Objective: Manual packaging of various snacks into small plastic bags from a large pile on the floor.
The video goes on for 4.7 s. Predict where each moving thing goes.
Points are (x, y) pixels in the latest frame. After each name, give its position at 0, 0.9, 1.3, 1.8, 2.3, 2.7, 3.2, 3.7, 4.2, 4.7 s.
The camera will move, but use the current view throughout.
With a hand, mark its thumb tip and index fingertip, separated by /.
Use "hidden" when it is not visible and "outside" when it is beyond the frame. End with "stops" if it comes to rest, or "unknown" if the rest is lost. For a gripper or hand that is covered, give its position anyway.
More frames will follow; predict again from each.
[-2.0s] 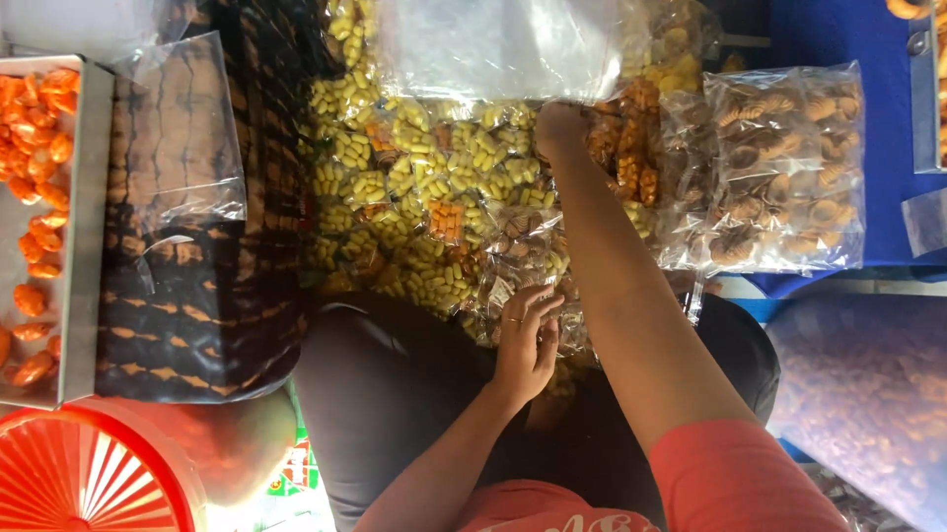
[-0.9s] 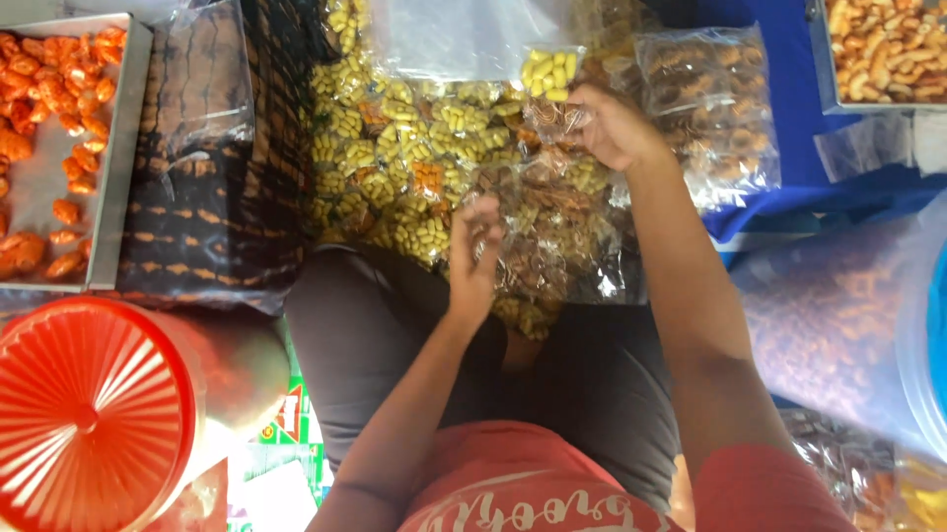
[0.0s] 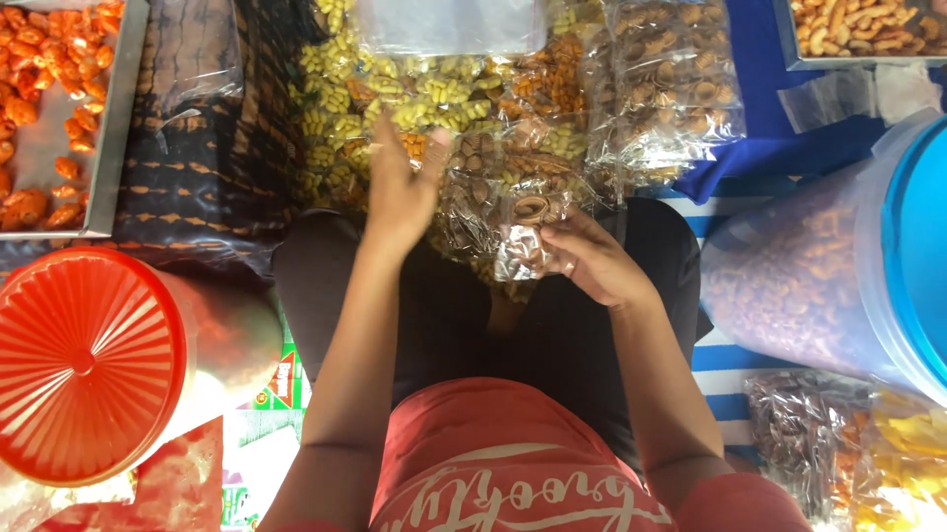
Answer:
small packet of brown spiral cookies: (530, 231) (521, 233) (540, 229) (526, 231) (657, 192) (570, 197) (538, 183) hidden hidden hidden
left hand: (448, 126)/(388, 111) (448, 205)/(505, 206) (531, 265)/(524, 227) (505, 246)/(506, 231) (481, 213)/(500, 206) (485, 216)/(482, 202) (480, 218)/(472, 194) (530, 221)/(520, 187) (527, 213)/(525, 188) (474, 170)/(476, 160)
right hand: (551, 235)/(540, 212) (539, 255)/(540, 281) (548, 253)/(587, 182) (539, 241)/(551, 213) (653, 191)/(678, 186) (570, 187)/(572, 175) (579, 154)/(539, 169) (544, 192)/(533, 171) (611, 92)/(604, 88) (490, 103)/(477, 103)

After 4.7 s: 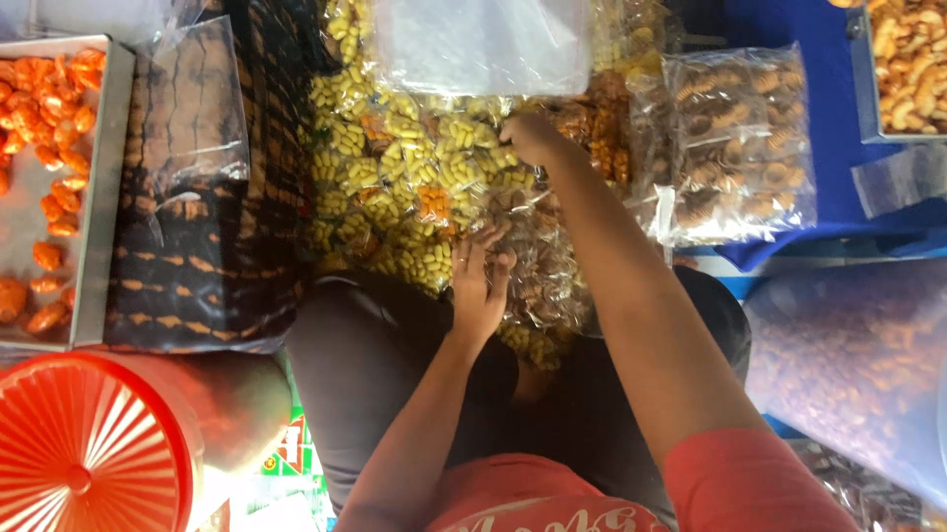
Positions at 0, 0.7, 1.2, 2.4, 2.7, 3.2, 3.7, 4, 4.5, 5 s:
large clear plastic bag of cookie packets: (542, 257) (542, 257) (542, 257) (542, 257) (542, 257) (542, 257) (542, 257) (542, 257) (542, 257) (571, 273)
small packet of brown spiral cookies: hidden hidden (530, 105) (585, 427) (601, 403) (597, 408) (587, 396) (567, 372) (715, 317) (602, 247)
left hand: (505, 253)/(506, 238) (506, 250)/(510, 230) (508, 262)/(508, 248) (593, 427)/(577, 349) (558, 392)/(553, 372) (549, 380)/(541, 380) (559, 386)/(551, 345) (543, 372)/(538, 341) (522, 355)/(529, 321) (519, 319)/(519, 292)
right hand: (515, 143)/(500, 140) (517, 168)/(510, 145) (522, 104)/(546, 101) (581, 403)/(581, 380) (638, 351)/(638, 353) (658, 362)/(656, 365) (661, 364)/(653, 365) (579, 385)/(591, 356) (735, 329)/(768, 319) (591, 256)/(606, 231)

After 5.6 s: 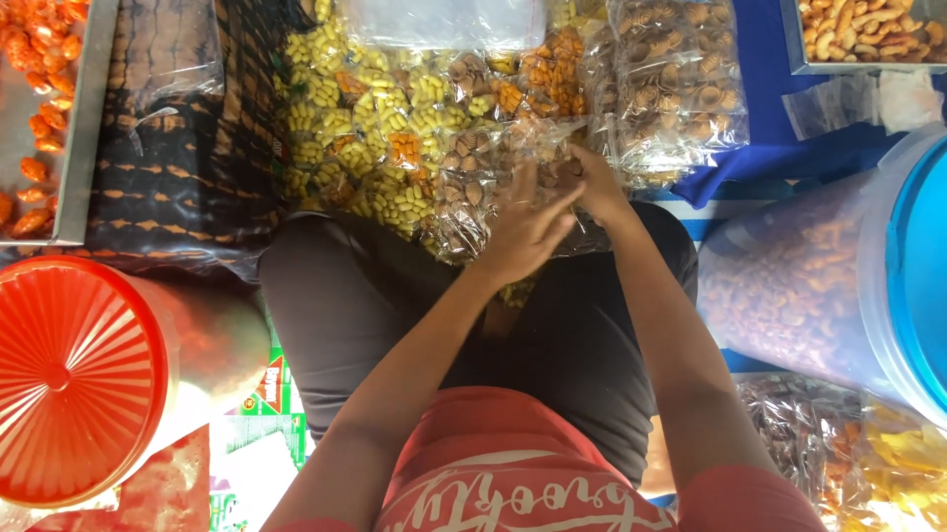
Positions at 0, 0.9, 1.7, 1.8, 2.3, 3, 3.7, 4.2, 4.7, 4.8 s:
small packet of brown spiral cookies: (469, 74) (469, 74) (469, 74) (469, 74) (462, 76) (499, 262) (521, 300) (512, 260) (512, 263) (508, 268)
left hand: (572, 220)/(583, 186) (624, 217)/(600, 171) (500, 138)/(501, 135) (464, 110)/(456, 85) (451, 90)/(465, 71) (472, 273)/(464, 254) (481, 291)/(475, 287) (456, 268)/(454, 270) (476, 280)/(461, 262) (491, 294)/(462, 251)
right hand: (556, 166)/(546, 157) (530, 172)/(529, 150) (589, 179)/(583, 157) (620, 182)/(618, 163) (631, 200)/(633, 180) (532, 250)/(540, 233) (537, 238)/(540, 246) (531, 281)/(545, 224) (539, 269)/(554, 227) (530, 274)/(545, 232)

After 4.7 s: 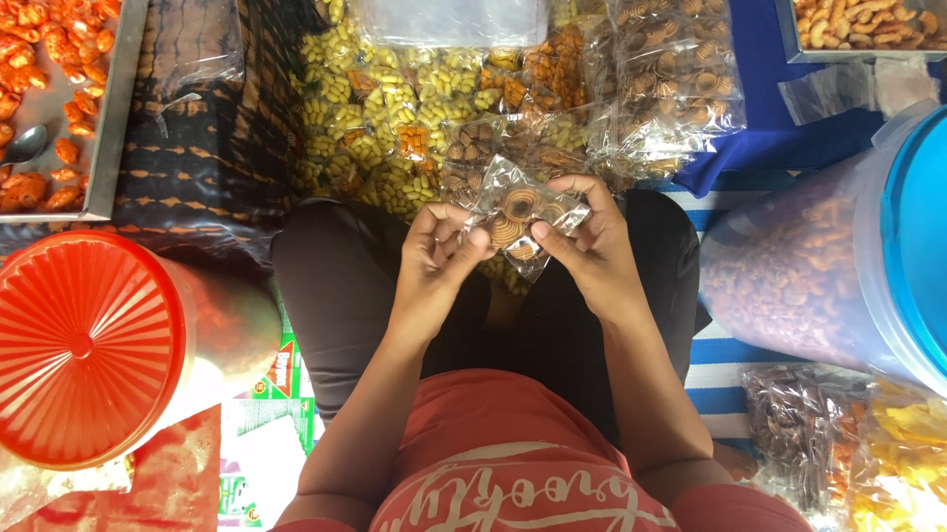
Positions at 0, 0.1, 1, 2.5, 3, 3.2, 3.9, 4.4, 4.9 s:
large clear plastic bag of cookie packets: (530, 154) (530, 154) (530, 154) (532, 180) (525, 176) (524, 175) (517, 180) (525, 181) (533, 180)
small packet of brown spiral cookies: (516, 214) (512, 219) (503, 218) (574, 169) (571, 170) (569, 170) hidden hidden hidden
left hand: (481, 232)/(467, 219) (496, 245)/(468, 208) (499, 254)/(448, 184) (480, 223)/(491, 210) (595, 181)/(576, 162) (594, 186)/(569, 161) (598, 190)/(573, 149) (535, 142)/(520, 109) (540, 158)/(533, 130)
right hand: (542, 220)/(557, 182) (534, 226)/(548, 187) (510, 248)/(533, 196) (573, 169)/(583, 152) (577, 171)/(575, 157) (581, 168)/(583, 155) (537, 157)/(540, 145) (541, 145)/(543, 147) (608, 107)/(623, 69)

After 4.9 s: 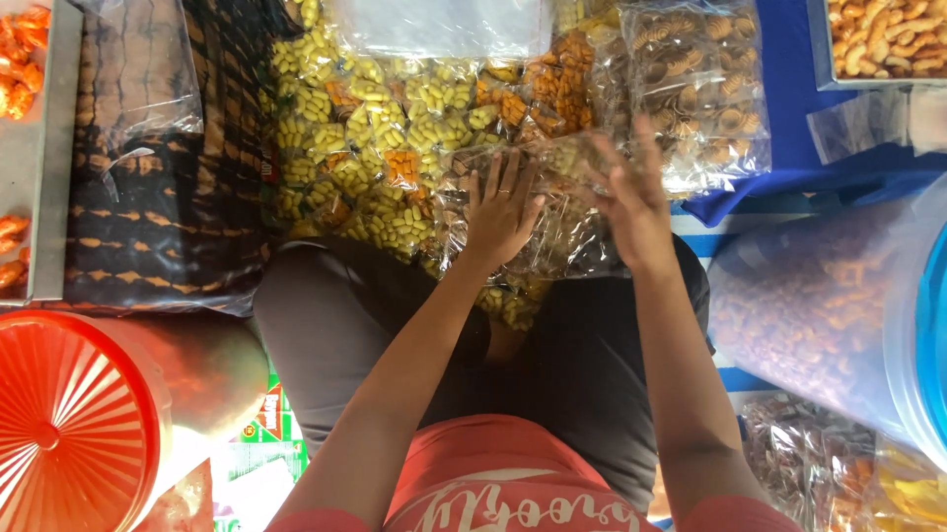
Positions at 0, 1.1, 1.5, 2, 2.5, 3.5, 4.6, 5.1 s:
small packet of brown spiral cookies: hidden hidden (432, 96) (498, 258) (506, 323) (504, 326) (489, 315) (501, 303)
left hand: (543, 197)/(535, 161) (465, 149)/(440, 148) (436, 91)/(434, 94) (478, 248)/(474, 235) (484, 306)/(478, 310) (487, 309)/(502, 296) (436, 290)/(479, 315) (497, 298)/(488, 282)
right hand: (623, 166)/(641, 116) (595, 204)/(617, 162) (606, 213)/(625, 175) (528, 239)/(524, 210) (529, 277)/(531, 283) (533, 299)/(532, 275) (545, 289)/(542, 275) (512, 324)/(529, 284)

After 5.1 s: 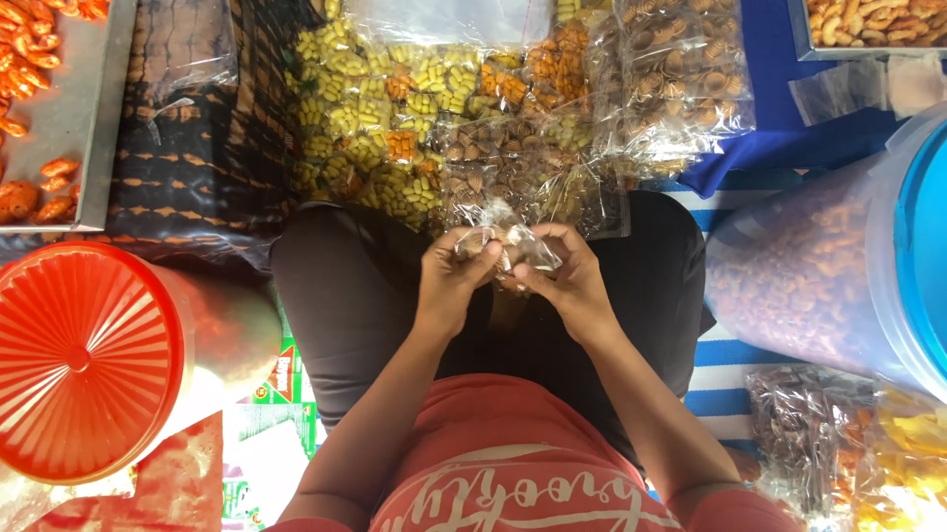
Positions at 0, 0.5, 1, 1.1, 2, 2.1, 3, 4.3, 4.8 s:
large clear plastic bag of cookie packets: (533, 173) (532, 181) (517, 182) (518, 182) (530, 186) (532, 187) (537, 174) (477, 139) (481, 149)
small packet of brown spiral cookies: (505, 248) (612, 188) (555, 196) (553, 196) hidden hidden hidden hidden hidden
left hand: (501, 241)/(492, 230) (494, 235)/(499, 215) (579, 248)/(593, 205) (592, 250)/(609, 207) (555, 219)/(550, 176) (556, 202)/(549, 156) (523, 97)/(523, 100) (418, 85)/(417, 82) (414, 86)/(423, 84)
right hand: (514, 265)/(531, 232) (595, 192)/(606, 176) (549, 187)/(540, 171) (542, 189)/(531, 176) (579, 186)/(588, 168) (587, 202)/(615, 170) (559, 224)/(560, 227) (545, 85)/(544, 82) (544, 94)/(542, 93)

